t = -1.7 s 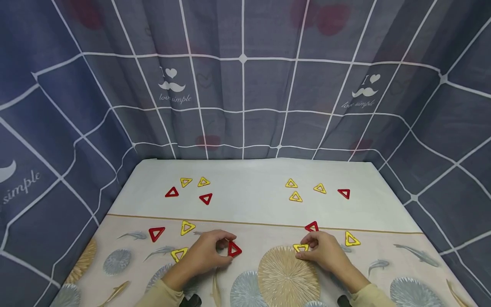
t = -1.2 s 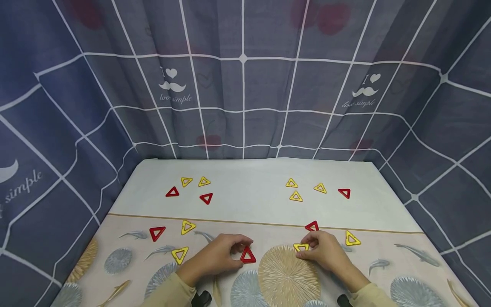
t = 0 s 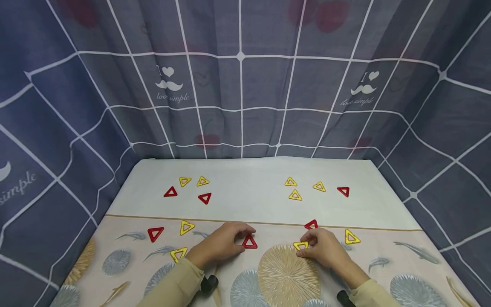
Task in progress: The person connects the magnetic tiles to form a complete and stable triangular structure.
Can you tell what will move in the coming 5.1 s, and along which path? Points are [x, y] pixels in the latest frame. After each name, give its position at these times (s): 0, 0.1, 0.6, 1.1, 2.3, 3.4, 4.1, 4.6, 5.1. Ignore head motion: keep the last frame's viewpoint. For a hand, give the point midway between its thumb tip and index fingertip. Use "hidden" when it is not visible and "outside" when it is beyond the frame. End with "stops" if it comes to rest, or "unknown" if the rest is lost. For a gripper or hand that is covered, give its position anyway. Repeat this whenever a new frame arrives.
left hand: [249, 244] [249, 242] [244, 238] [193, 232] [179, 256] [177, 259] [182, 256] [184, 255] [187, 252]
right hand: [299, 252] [298, 252] [298, 251] [295, 247] [248, 241] stops

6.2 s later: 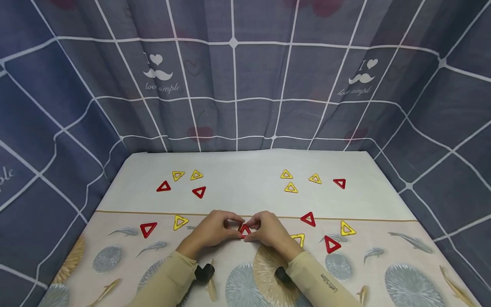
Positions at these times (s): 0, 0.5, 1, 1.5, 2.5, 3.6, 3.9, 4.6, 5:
yellow triangular magnetic tile: [180, 222] [180, 222] [180, 222] [180, 222] [180, 222] [197, 223] [209, 226] [226, 230] [229, 231]
left hand: [241, 231] [240, 232] [233, 235] [224, 236] [177, 225] [197, 227] [209, 230] [226, 235] [229, 236]

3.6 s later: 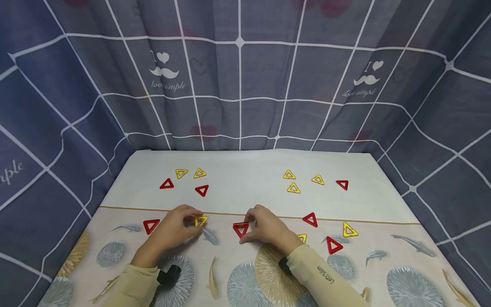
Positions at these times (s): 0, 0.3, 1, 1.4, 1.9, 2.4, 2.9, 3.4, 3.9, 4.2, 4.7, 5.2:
yellow triangular magnetic tile: [200, 220] [211, 224] [228, 228] [232, 229] [235, 230] [237, 230] [235, 228] [236, 228] [236, 231] stops
left hand: [200, 225] [211, 228] [229, 233] [231, 234] [234, 234] [235, 235] [232, 233] [231, 234] [230, 234] [219, 231] [183, 221] [154, 224]

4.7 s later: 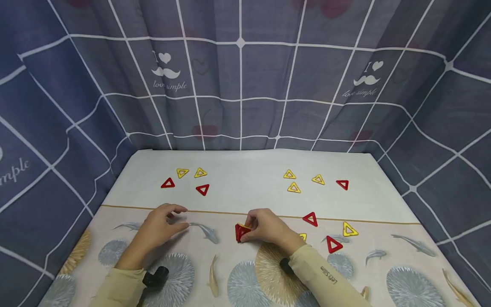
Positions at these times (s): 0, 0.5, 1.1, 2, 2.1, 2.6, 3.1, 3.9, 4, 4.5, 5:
red triangular magnetic tile: [152, 223] [152, 222] [154, 222] [206, 219] [212, 220] [231, 225] [236, 228] stops
left hand: [183, 219] [155, 223] [152, 225] [206, 224] [211, 225] [231, 230] [236, 233] [239, 232] stops

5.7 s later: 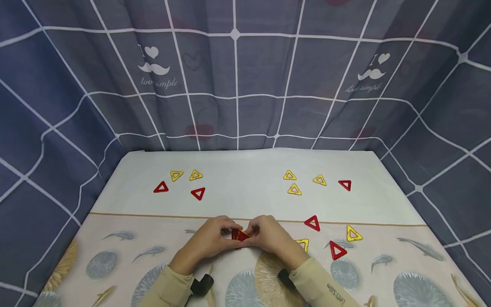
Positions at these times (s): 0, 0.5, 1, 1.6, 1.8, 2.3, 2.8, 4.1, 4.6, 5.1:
red triangular magnetic tile: [240, 236] [232, 237] [202, 228] [200, 227] stops
yellow triangular magnetic tile: [244, 233] [234, 233] [203, 224] stops
red triangular magnetic tile: [236, 235] [224, 234] [194, 225] [191, 226] stops
red triangular magnetic tile: [313, 223] [313, 223] [313, 223] [312, 222] [312, 223] [312, 223] [310, 222] [260, 231] [249, 235] [246, 236]
left hand: [241, 240] [228, 238] [200, 229] [193, 228] stops
right hand: [241, 245] [260, 235] [307, 221] [312, 226] [313, 227] [312, 228] [310, 225] [258, 234] [247, 237] [245, 239]

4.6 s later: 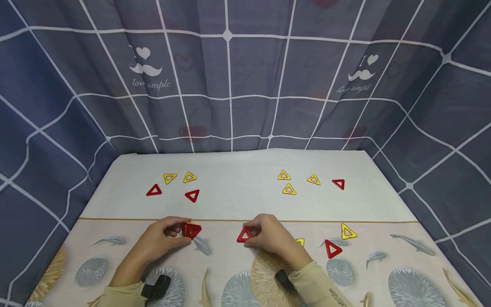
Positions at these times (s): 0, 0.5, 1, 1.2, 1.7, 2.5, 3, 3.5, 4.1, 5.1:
yellow triangular magnetic tile: [301, 241] [301, 241] [301, 241] [301, 241] [301, 241] [301, 241] [297, 244] [296, 247] [282, 235] [252, 234]
left hand: [187, 232] [187, 232] [186, 226] [196, 222] [233, 236] [239, 238] stops
right hand: [242, 238] [240, 240] [240, 240] [240, 238] [250, 238] [289, 245] [294, 254] [296, 256] [280, 242] [250, 243]

